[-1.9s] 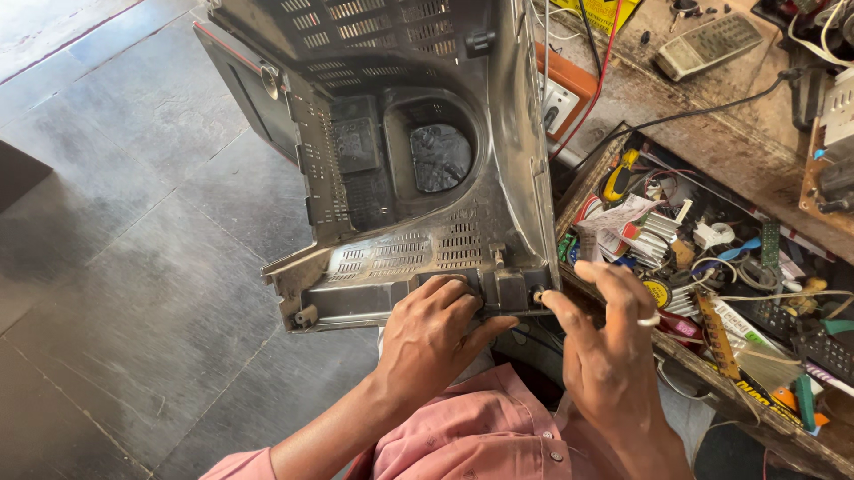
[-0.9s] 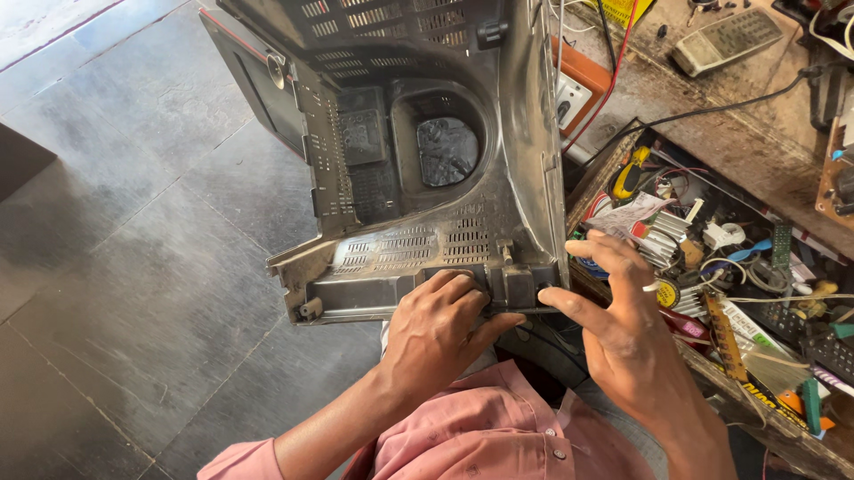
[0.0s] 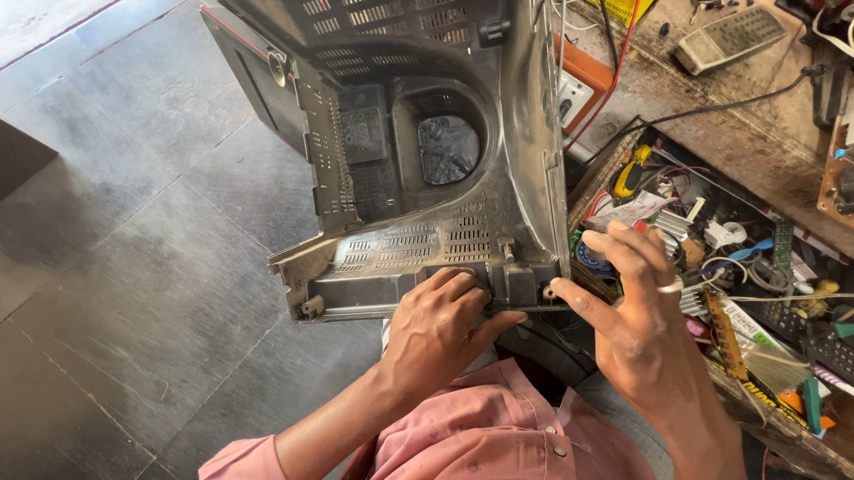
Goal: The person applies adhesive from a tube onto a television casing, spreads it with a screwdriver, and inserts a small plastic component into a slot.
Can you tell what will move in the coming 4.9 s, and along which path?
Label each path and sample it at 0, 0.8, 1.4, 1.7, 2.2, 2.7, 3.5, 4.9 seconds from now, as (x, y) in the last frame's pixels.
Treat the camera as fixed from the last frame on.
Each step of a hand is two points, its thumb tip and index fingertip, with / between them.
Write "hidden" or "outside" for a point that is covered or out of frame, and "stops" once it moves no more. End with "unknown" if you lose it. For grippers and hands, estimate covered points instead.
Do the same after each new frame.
dark grey plastic television back casing: (415, 165) (417, 163) (420, 163) (419, 163) (419, 164) (418, 164) (418, 163) (420, 136)
left hand: (519, 320)/(473, 320) (517, 320)/(473, 317) (517, 320)/(474, 317) (517, 319)/(473, 318) (518, 321)/(474, 318) (517, 319)/(474, 318) (517, 322)/(480, 303) (480, 320)/(525, 283)
right hand: (600, 304)/(552, 285) (597, 309)/(540, 287) (598, 316)/(548, 297) (591, 305)/(544, 287) (591, 306)/(550, 287) (600, 315)/(547, 291) (618, 312)/(625, 298) (536, 341)/(541, 340)

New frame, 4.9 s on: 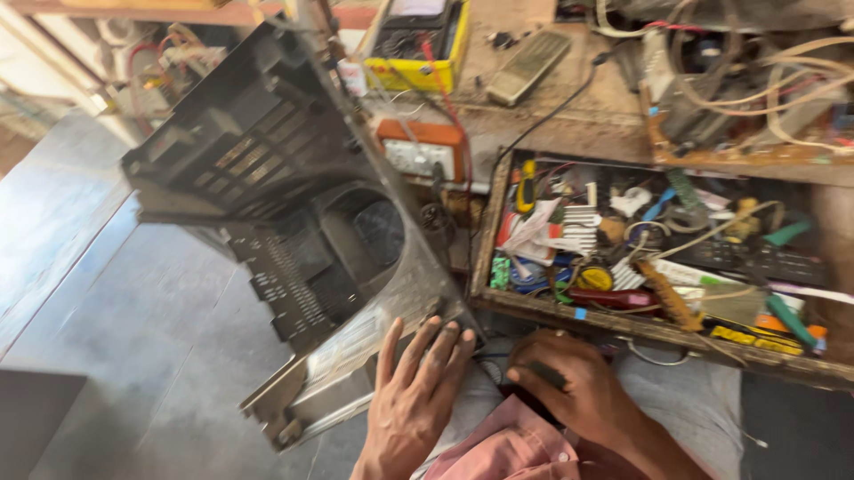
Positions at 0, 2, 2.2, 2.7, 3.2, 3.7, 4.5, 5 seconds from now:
dark grey plastic television back casing: (324, 251) (316, 231) (325, 253) stops
left hand: (449, 379)/(467, 330) (454, 326)/(447, 314) (462, 368)/(450, 345) (470, 368)/(458, 347) (468, 366)/(462, 345) (468, 366)/(462, 345) (468, 370)/(467, 342) (469, 364)/(445, 346)
right hand: (512, 374)/(519, 370) (504, 377)/(509, 368) (511, 386)/(516, 379) (511, 388)/(511, 384) (505, 394)/(508, 387) (502, 395)/(506, 388) (500, 395)/(505, 389) (507, 381)/(510, 369)

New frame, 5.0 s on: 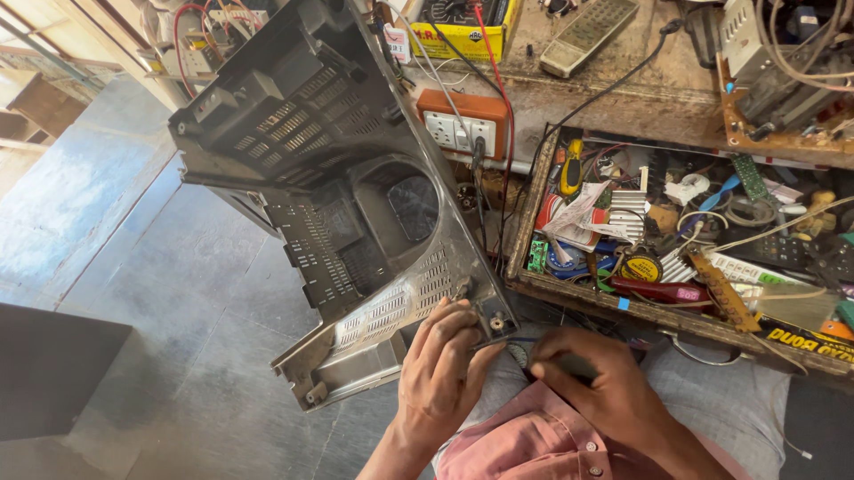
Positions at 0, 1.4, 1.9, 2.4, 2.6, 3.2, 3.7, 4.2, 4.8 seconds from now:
dark grey plastic television back casing: (363, 220) (369, 237) (370, 237) (362, 247) (365, 239) (368, 235) (370, 234) (371, 230) (382, 225)
left hand: (500, 346)/(477, 325) (513, 341)/(462, 273) (515, 341)/(464, 271) (505, 346)/(458, 277) (505, 345)/(457, 282) (503, 342)/(449, 285) (502, 342)/(449, 287) (498, 342)/(449, 287) (492, 343)/(438, 289)
right hand: (536, 367)/(540, 355) (535, 316)/(541, 267) (537, 315)/(542, 269) (559, 304)/(559, 281) (621, 292)/(612, 294) (782, 273)/(787, 255) (721, 253)/(723, 238) (772, 250)/(778, 233) outside

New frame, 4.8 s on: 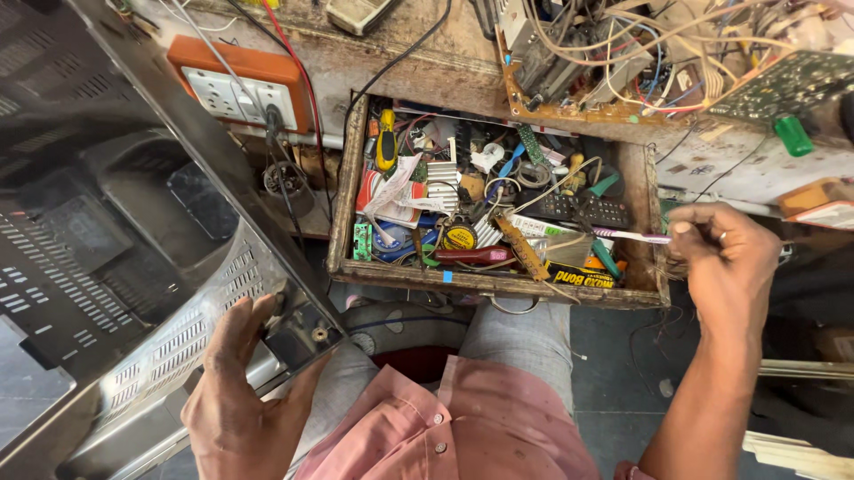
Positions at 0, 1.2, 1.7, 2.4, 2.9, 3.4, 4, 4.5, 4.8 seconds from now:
dark grey plastic television back casing: (133, 233) (114, 253) (122, 247) (130, 261) (135, 261) (138, 263) (138, 265) (138, 265) (143, 261)
small screwdriver with translucent yellow handle: hidden hidden hidden (480, 308) (403, 317) (398, 317) (398, 323) (403, 321) (435, 283)
left hand: (324, 350)/(241, 305) (340, 351)/(276, 291) (360, 332)/(320, 295) (353, 342)/(321, 322) (351, 332)/(313, 327) (356, 332)/(319, 323) (356, 335)/(322, 327) (356, 336)/(323, 328) (365, 334)/(326, 328)

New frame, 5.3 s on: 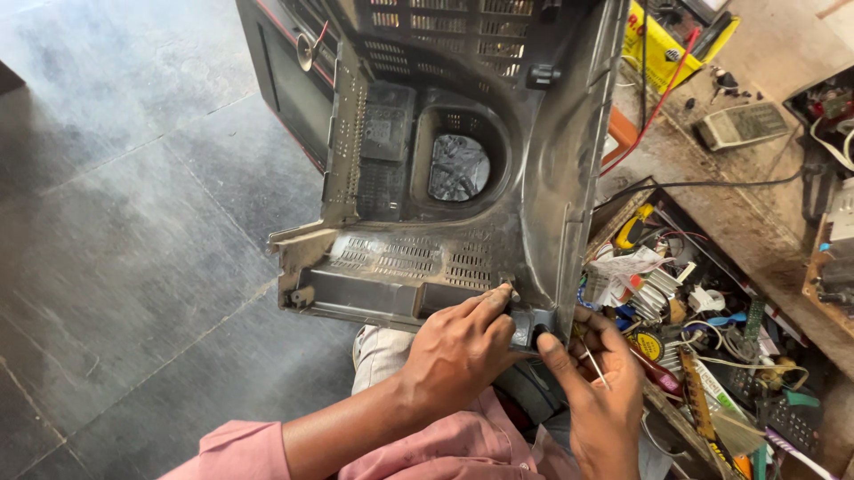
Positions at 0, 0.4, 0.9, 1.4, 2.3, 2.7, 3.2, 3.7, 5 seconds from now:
dark grey plastic television back casing: (434, 184) (434, 184) (433, 176) (434, 178) (435, 177) (436, 179) (434, 175) (435, 175) (449, 167)
small screwdriver with translucent yellow handle: (591, 360) (586, 359) (575, 354) (568, 354) (565, 346) (575, 349) (556, 340) (555, 342) (572, 370)
left hand: (521, 356)/(500, 325) (515, 356)/(493, 327) (500, 359)/(481, 330) (502, 360)/(483, 334) (502, 363)/(485, 335) (504, 363)/(485, 336) (497, 362)/(481, 337) (499, 360)/(479, 336) (501, 354)/(470, 338)
right hand: (544, 340)/(565, 310) (538, 340)/(555, 310) (524, 337)/(545, 309) (552, 352)/(549, 314) (549, 349)/(555, 316) (557, 353)/(572, 322) (533, 344)/(549, 317) (530, 340)/(550, 314) (572, 380)/(601, 366)

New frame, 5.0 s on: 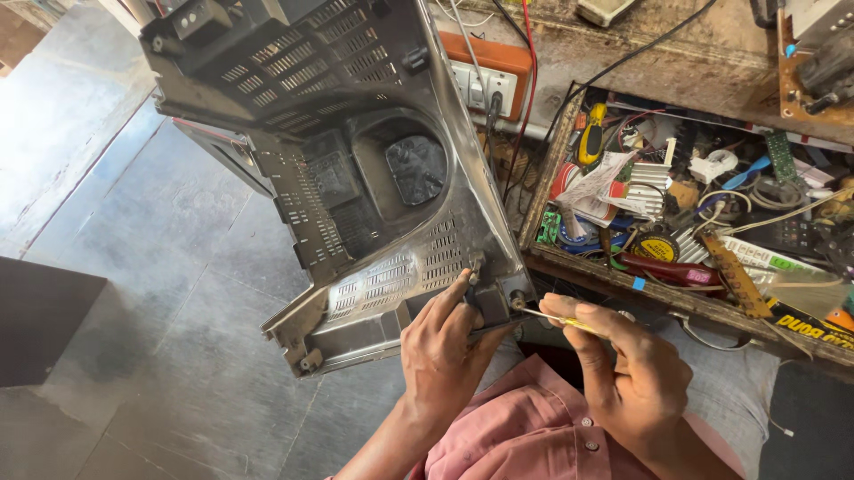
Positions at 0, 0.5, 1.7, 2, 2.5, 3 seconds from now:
dark grey plastic television back casing: (374, 189) (373, 191) (365, 186) (353, 189) (249, 268) (268, 362)
small screwdriver with translucent yellow handle: (563, 320) (521, 319) (553, 310) hidden hidden hidden
left hand: (511, 327)/(472, 328) (499, 336)/(471, 325) (505, 335)/(471, 270) (483, 362)/(458, 296) (306, 380)/(268, 350) (211, 336)/(192, 331)
right hand: (572, 328)/(585, 304) (523, 375)/(510, 347) (517, 314)/(523, 269) (492, 352)/(497, 301) (565, 308)/(561, 250) (686, 249)/(677, 224)

